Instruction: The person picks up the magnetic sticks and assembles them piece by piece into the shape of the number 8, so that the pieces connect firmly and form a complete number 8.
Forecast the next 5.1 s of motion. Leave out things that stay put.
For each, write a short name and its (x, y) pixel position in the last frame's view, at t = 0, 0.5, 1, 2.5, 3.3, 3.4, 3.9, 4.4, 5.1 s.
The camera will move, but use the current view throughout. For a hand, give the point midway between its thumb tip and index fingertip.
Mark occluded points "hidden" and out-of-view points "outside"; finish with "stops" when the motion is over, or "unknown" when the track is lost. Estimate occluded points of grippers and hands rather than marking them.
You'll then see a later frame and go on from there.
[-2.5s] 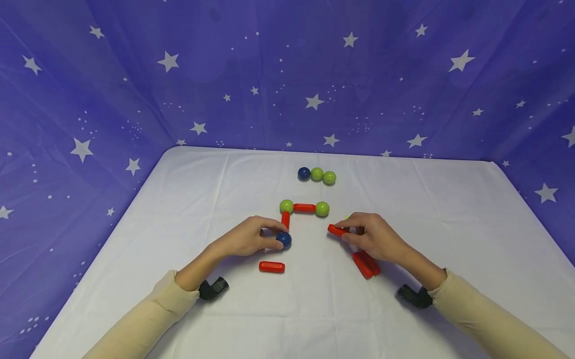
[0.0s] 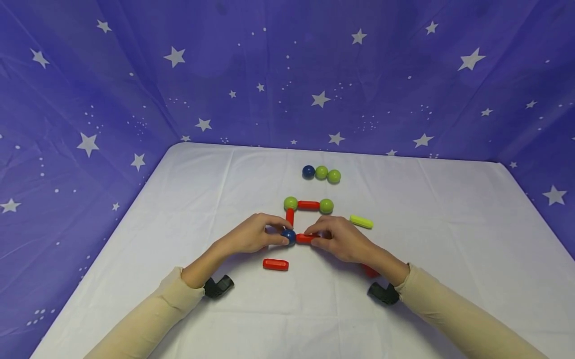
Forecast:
right hand: (306, 241) (312, 236) (324, 217) (337, 172) (334, 172) (333, 172) (332, 173) (333, 173) (327, 184)

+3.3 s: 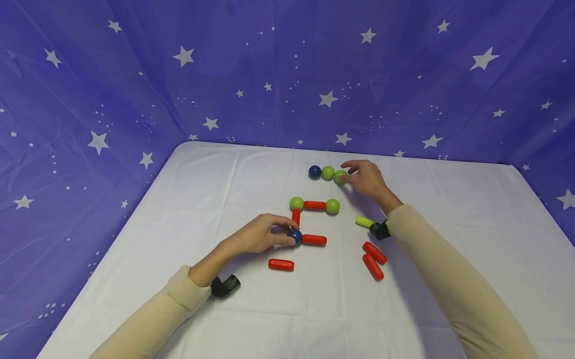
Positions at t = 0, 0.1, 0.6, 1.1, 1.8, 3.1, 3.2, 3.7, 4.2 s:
green magnetic ball: (341, 177) (341, 178) (340, 177) (341, 177) (337, 186) (340, 238) (340, 238) (338, 239) (334, 239)
right hand: (341, 172) (340, 173) (339, 174) (339, 174) (334, 185) (337, 238) (337, 239) (335, 240) (331, 241)

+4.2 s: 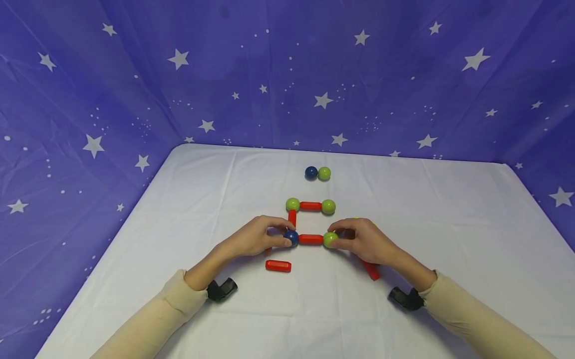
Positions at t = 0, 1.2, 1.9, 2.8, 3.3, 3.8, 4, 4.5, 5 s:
right hand: (327, 241) (327, 241) (352, 214) (361, 222) (360, 222) (358, 228) (359, 228) (359, 225) (355, 223)

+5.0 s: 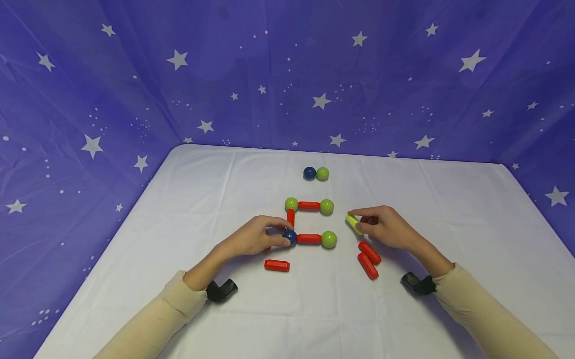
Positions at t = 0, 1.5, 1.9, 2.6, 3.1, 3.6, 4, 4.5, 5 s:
yellow-green magnetic stick: (355, 225) (334, 222) (332, 221) (328, 224) stops
right hand: (353, 223) (332, 219) (330, 220) (323, 224) (321, 226) (323, 226) stops

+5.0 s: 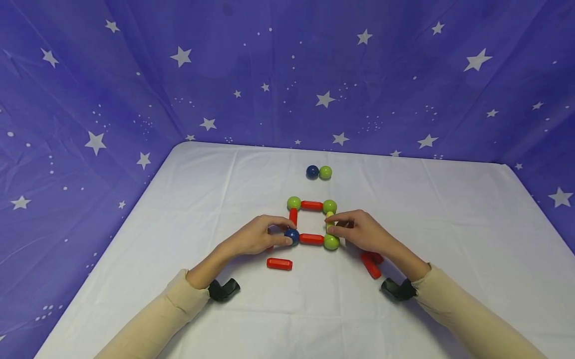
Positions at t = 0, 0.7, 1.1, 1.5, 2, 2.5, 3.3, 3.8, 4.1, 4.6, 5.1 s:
red magnetic stick: (279, 263) (279, 263) (279, 263) (279, 263) (279, 263) (280, 264) (277, 255) (279, 250) (280, 251) (287, 254) (287, 255)
left hand: (293, 238) (293, 238) (292, 238) (283, 244) (281, 266) (280, 268) (276, 256) (277, 250) (279, 250) (286, 251) (287, 253)
right hand: (326, 230) (329, 244) stops

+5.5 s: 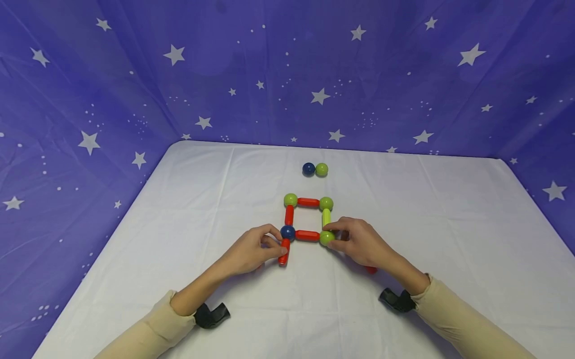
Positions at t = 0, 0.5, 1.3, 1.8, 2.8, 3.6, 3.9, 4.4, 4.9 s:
left hand: (282, 249) (283, 251) (283, 211) (302, 171) (310, 168) (308, 168) (307, 168) (305, 169) (304, 171)

